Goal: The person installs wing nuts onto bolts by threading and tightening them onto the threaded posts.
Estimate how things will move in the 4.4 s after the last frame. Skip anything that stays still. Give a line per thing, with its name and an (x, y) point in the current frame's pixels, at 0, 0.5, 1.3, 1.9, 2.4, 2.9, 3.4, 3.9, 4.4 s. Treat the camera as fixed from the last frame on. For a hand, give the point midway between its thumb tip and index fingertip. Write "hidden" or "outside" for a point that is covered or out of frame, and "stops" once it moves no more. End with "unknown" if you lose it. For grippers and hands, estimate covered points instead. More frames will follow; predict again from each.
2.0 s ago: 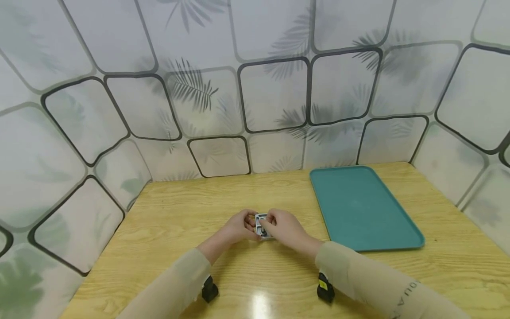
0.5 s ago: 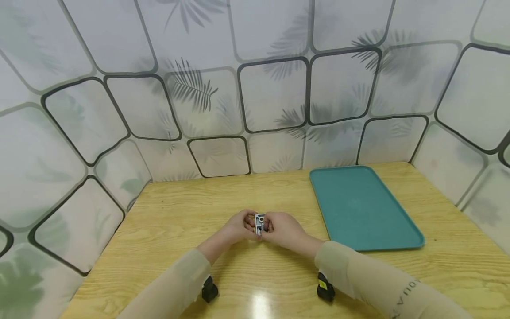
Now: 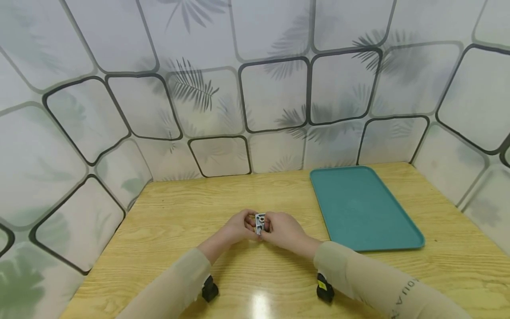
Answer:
left hand: (259, 226) (259, 226) (259, 226) (259, 226) (260, 226) (259, 226) (259, 227) (254, 226) (230, 240)
right hand: (264, 231) (265, 222) (263, 231) (264, 230) (264, 230) (263, 229) (268, 220) (279, 221) (304, 224)

